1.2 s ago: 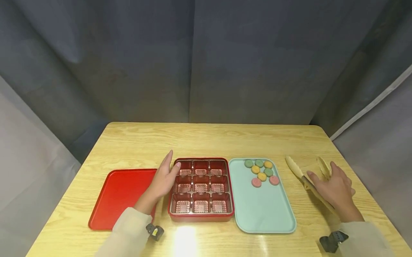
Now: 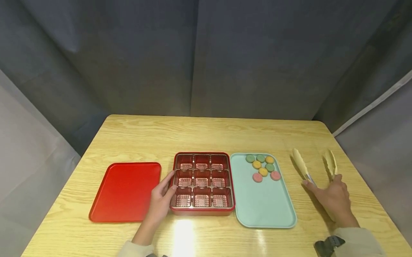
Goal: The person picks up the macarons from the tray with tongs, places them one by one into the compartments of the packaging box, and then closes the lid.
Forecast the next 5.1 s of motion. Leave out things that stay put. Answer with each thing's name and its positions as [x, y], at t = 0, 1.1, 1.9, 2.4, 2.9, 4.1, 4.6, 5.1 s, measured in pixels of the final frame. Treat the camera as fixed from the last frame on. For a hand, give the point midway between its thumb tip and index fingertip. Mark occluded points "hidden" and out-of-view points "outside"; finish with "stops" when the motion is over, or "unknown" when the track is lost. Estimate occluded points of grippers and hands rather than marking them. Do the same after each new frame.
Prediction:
cream-tipped metal tongs: [323, 178] [323, 187] [297, 197] [292, 193] [290, 192] [275, 188] [252, 182] [251, 182]
yellow macaron: [263, 171] [263, 171] [263, 171] [263, 171] [262, 171] [246, 163] [222, 160] [217, 166]
right hand: [324, 178] [326, 185] [298, 196] [292, 193] [290, 192] [274, 184] [252, 181] [251, 183]

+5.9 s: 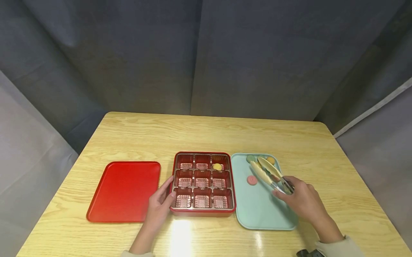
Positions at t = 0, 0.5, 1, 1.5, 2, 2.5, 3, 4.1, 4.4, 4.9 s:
cream-tipped metal tongs: [281, 185] [281, 185] [280, 185] [266, 181] [240, 181] [234, 180] [256, 175] [297, 172] [297, 170] [296, 166]
yellow macaron: [257, 165] [257, 165] [257, 164] [238, 157] [211, 161] [207, 163] [203, 166] stops
right hand: [281, 183] [282, 185] [281, 184] [265, 178] [242, 179] [235, 180] [255, 174] [298, 172] stops

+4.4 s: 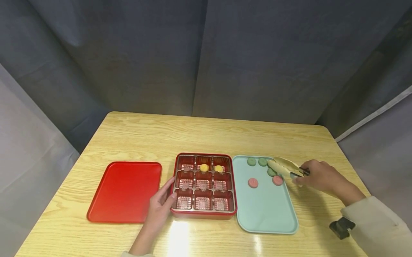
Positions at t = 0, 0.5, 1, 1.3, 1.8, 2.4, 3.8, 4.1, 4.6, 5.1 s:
cream-tipped metal tongs: [299, 173] [297, 169] [297, 170] [299, 169] [284, 163] [249, 165] [226, 170] [243, 166] [268, 166] [284, 171]
yellow macaron: [272, 163] [272, 163] [271, 164] [272, 162] [255, 154] [217, 153] [188, 167] stops
right hand: [299, 177] [301, 177] [300, 175] [300, 175] [286, 169] [249, 167] [229, 169] [244, 166] [268, 165] [282, 173]

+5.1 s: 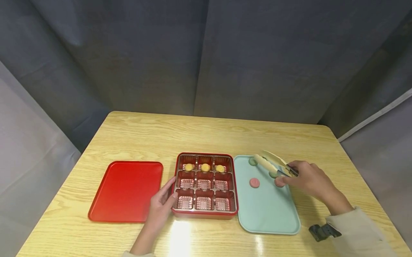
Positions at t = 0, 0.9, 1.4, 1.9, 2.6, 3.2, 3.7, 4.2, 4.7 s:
cream-tipped metal tongs: [286, 171] [289, 176] [289, 175] [282, 181] [264, 193] [263, 195] [278, 192] [299, 186] [302, 185]
green macaron: [263, 162] [263, 162] [262, 159] [252, 162] [230, 175] [223, 186] stops
right hand: [284, 173] [289, 175] [288, 175] [281, 182] [266, 193] [263, 195] [277, 191] [298, 185] [303, 184]

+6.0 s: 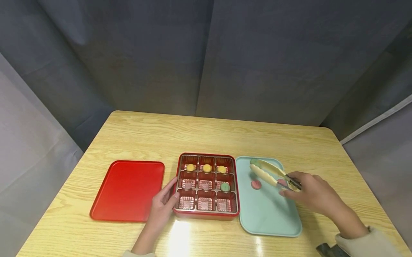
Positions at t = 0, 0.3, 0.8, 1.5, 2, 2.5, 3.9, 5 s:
cream-tipped metal tongs: [285, 183] [274, 182] [247, 190] [251, 185] [275, 179] [279, 179] [276, 182] [256, 183]
green macaron: [256, 163] [244, 163] [214, 174] [205, 186] stops
green macaron: [255, 162] [255, 162] [255, 162] [255, 162] [255, 162] [255, 162] [255, 161] [226, 159]
right hand: [285, 183] [275, 183] [249, 190] [253, 185] [277, 178] [280, 180] [279, 182] [258, 182]

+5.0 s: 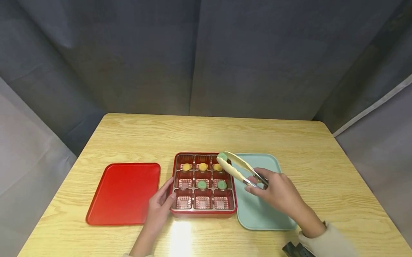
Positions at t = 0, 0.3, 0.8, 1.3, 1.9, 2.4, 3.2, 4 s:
cream-tipped metal tongs: [252, 180] [240, 184] [222, 190] [218, 193] [219, 193] [221, 192] [236, 188] [265, 191]
green macaron: [222, 157] [208, 164] [189, 175] [185, 179] [188, 182] [184, 182] stops
right hand: [254, 178] [241, 183] [225, 190] [219, 192] [220, 192] [223, 191] [236, 187] [264, 190]

